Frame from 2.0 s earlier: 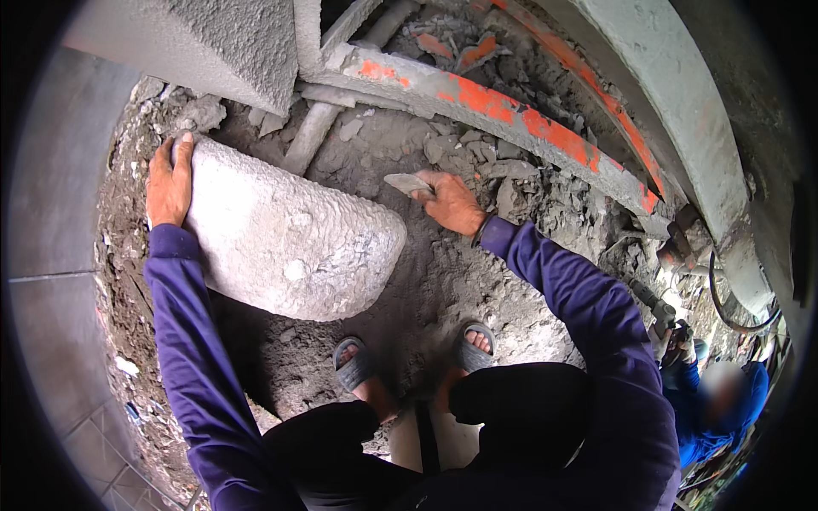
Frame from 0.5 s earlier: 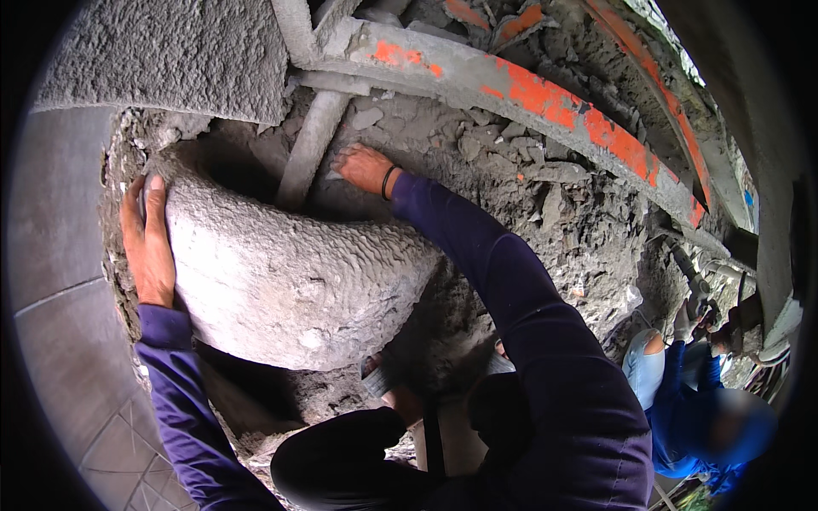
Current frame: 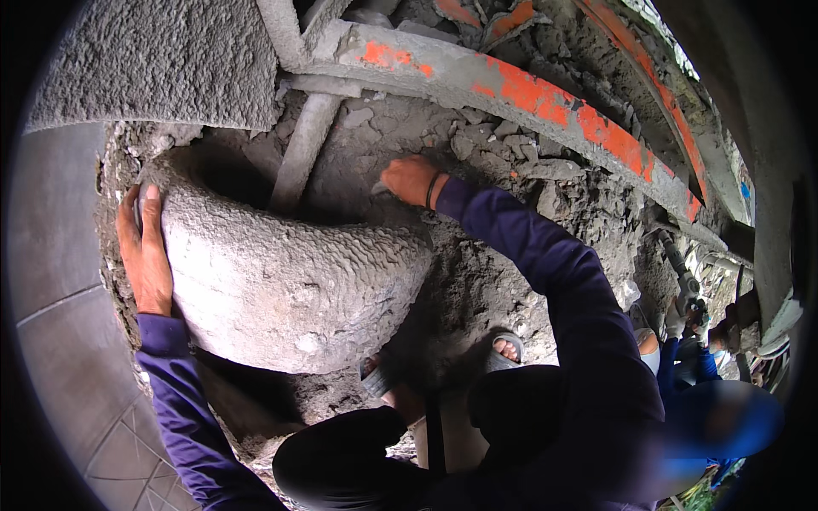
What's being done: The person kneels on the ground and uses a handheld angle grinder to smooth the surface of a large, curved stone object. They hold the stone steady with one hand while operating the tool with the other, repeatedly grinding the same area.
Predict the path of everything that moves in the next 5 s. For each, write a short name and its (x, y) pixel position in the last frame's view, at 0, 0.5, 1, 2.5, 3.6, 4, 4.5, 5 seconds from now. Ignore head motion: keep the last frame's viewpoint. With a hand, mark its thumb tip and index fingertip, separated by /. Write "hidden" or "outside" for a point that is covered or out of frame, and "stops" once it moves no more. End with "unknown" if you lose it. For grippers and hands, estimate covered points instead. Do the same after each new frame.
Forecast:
small flat stone shard: (380, 187) hidden hidden hidden hidden (385, 181) (388, 178) (391, 174)
right hand: (394, 182)/(392, 184) (401, 199)/(396, 199) (329, 195)/(329, 196) (380, 188)/(384, 192) (422, 203)/(417, 202) (397, 191)/(391, 186) (432, 241)/(429, 239) (403, 187)/(390, 173)

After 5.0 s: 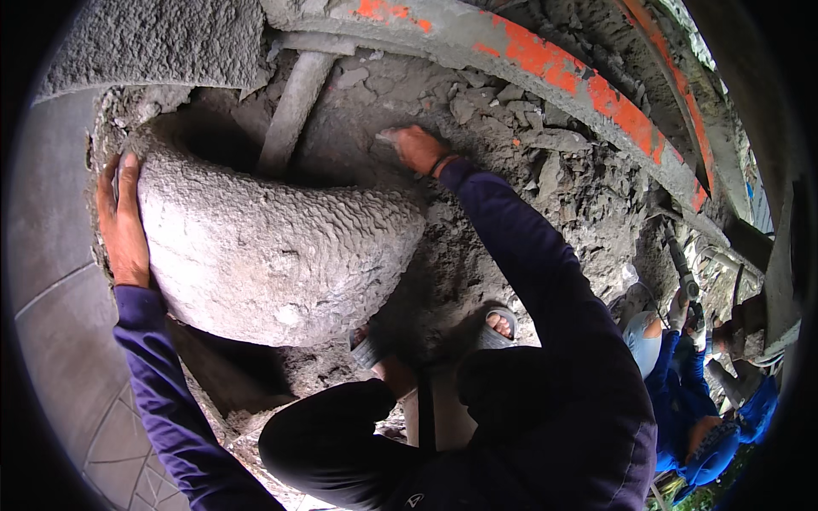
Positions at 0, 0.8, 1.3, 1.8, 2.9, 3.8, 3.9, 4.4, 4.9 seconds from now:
small flat stone shard: (387, 137) (368, 134) (373, 142) (351, 137) (283, 129) hidden hidden hidden hidden
left hand: (126, 161)/(117, 154) (127, 161)/(115, 153) (125, 165)/(114, 158) (122, 172)/(115, 163) (132, 163)/(120, 159) (143, 157)/(123, 156) stops
right hand: (400, 151)/(386, 136) (377, 146)/(377, 144) (376, 148)/(379, 141) (360, 142)/(346, 133) (303, 136)/(285, 130) (404, 143)/(403, 138) (418, 157)/(415, 153) (247, 140)/(261, 121) (262, 136)/(271, 113)

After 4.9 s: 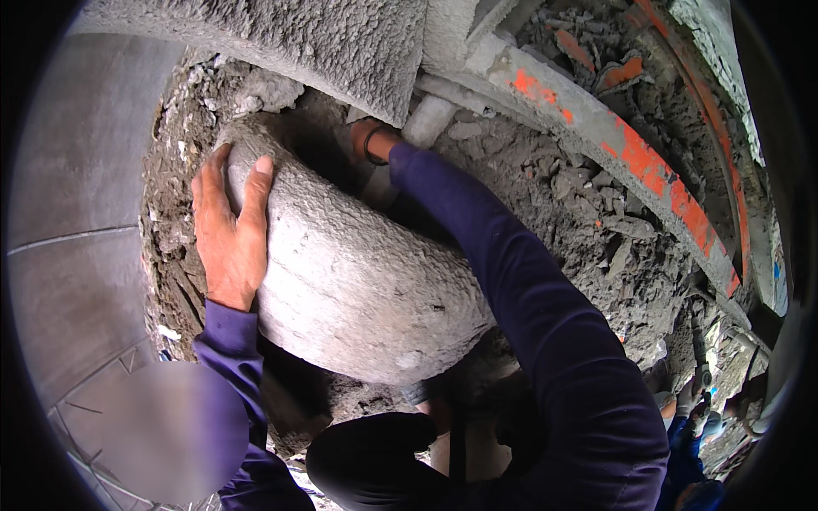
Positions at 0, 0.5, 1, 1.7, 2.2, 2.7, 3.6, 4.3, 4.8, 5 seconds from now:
large flat concrete chunk: hidden hidden hidden hidden hidden hidden (589, 225) (186, 492) hidden hidden
left hand: (261, 165)/(224, 150) (263, 167)/(223, 153) (265, 169)/(223, 154) (267, 166)/(225, 153) (278, 152)/(235, 143) (273, 159)/(233, 149) (273, 141)/(240, 135) (469, 505)/(451, 494) (427, 502)/(408, 484) (414, 497)/(395, 480)
right hand: (350, 164)/(361, 142) (358, 161)/(366, 140) (335, 180)/(355, 151) (336, 164)/(345, 128) (364, 149)/(369, 115) (390, 150)/(371, 114) (588, 228)/(607, 196) outside (596, 374)/(617, 328) (602, 371)/(614, 342)

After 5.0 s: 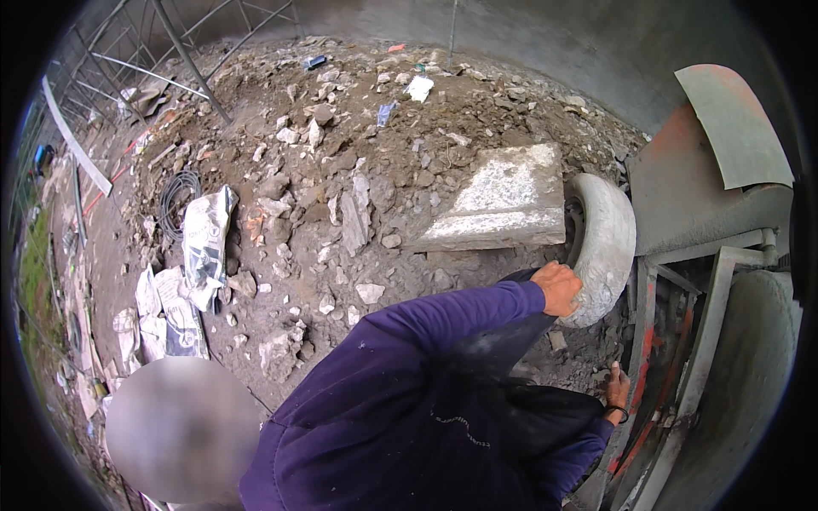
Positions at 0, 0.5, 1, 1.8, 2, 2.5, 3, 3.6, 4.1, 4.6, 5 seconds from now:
small flat stone shard: (557, 341) (557, 341) (557, 341) (557, 341) (557, 341) (557, 341) (557, 341) (546, 331) (557, 316) (568, 301) (563, 308)
left hand: (574, 304)/(565, 293) (574, 285)/(565, 277) (575, 278)/(564, 270) (577, 289)/(567, 281) (577, 288)/(569, 282) (582, 279)/(575, 270) (632, 212)/(625, 188) stops
right hand: (616, 361)/(609, 373) (617, 354)/(606, 371) (599, 342)/(601, 349) (694, 340)/(672, 340) (672, 344)/(661, 347) (677, 367)/(675, 368) (608, 356)/(604, 359) (543, 337)/(545, 335) (557, 336)/(567, 335) (566, 304)/(568, 300) (559, 314)/(556, 315)

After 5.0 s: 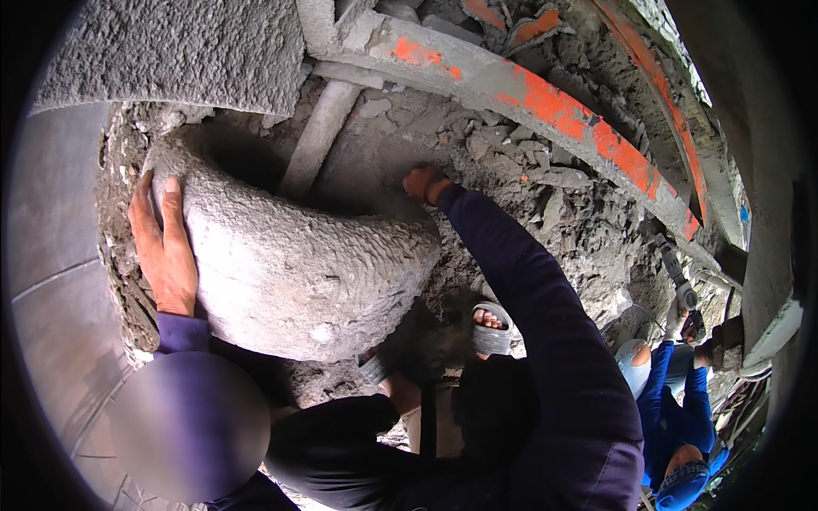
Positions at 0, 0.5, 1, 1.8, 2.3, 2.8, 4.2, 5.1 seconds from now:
small flat stone shard: (405, 177) (418, 186) (423, 190) (432, 197) (430, 275) (427, 353) hidden hidden
left hand: (169, 181)/(148, 169) (169, 185)/(147, 174) (169, 176)/(147, 165) (170, 169)/(144, 159) (175, 168)/(147, 160) (172, 155)/(148, 146) (395, 282)/(375, 269) outside/(496, 433)
right hand: (413, 184)/(413, 185) (418, 194)/(410, 189) (417, 258)/(413, 247) (441, 216)/(429, 193) (421, 264)/(418, 258) (433, 357)/(414, 350) (646, 351)/(605, 335) outside/(462, 501)

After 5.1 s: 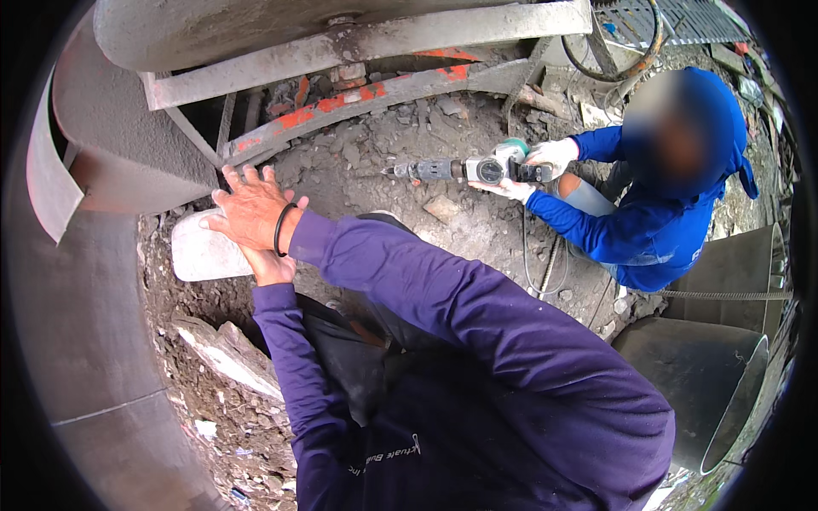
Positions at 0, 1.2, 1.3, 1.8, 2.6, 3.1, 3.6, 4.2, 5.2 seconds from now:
teal and grey rotary hammer drill: (488, 169) (471, 204) (474, 205) (480, 206) (394, 228) (302, 171) (338, 162) (188, 150) (199, 171)
left hand: (218, 230)/(254, 195) (200, 254)/(223, 235) (199, 257)/(222, 238) (191, 272)/(213, 250) (212, 250)/(235, 235) (194, 215)/(195, 224) (199, 212)/(189, 223) (202, 209)/(193, 218) (196, 219)/(190, 222)
right hand: (213, 229)/(229, 204) (497, 227)/(500, 209) (502, 234)/(506, 215) (514, 235)/(508, 223) (438, 249)/(439, 253) (340, 161)/(342, 157) (371, 183)/(382, 169) (207, 153)/(227, 140) (197, 198)/(208, 188)

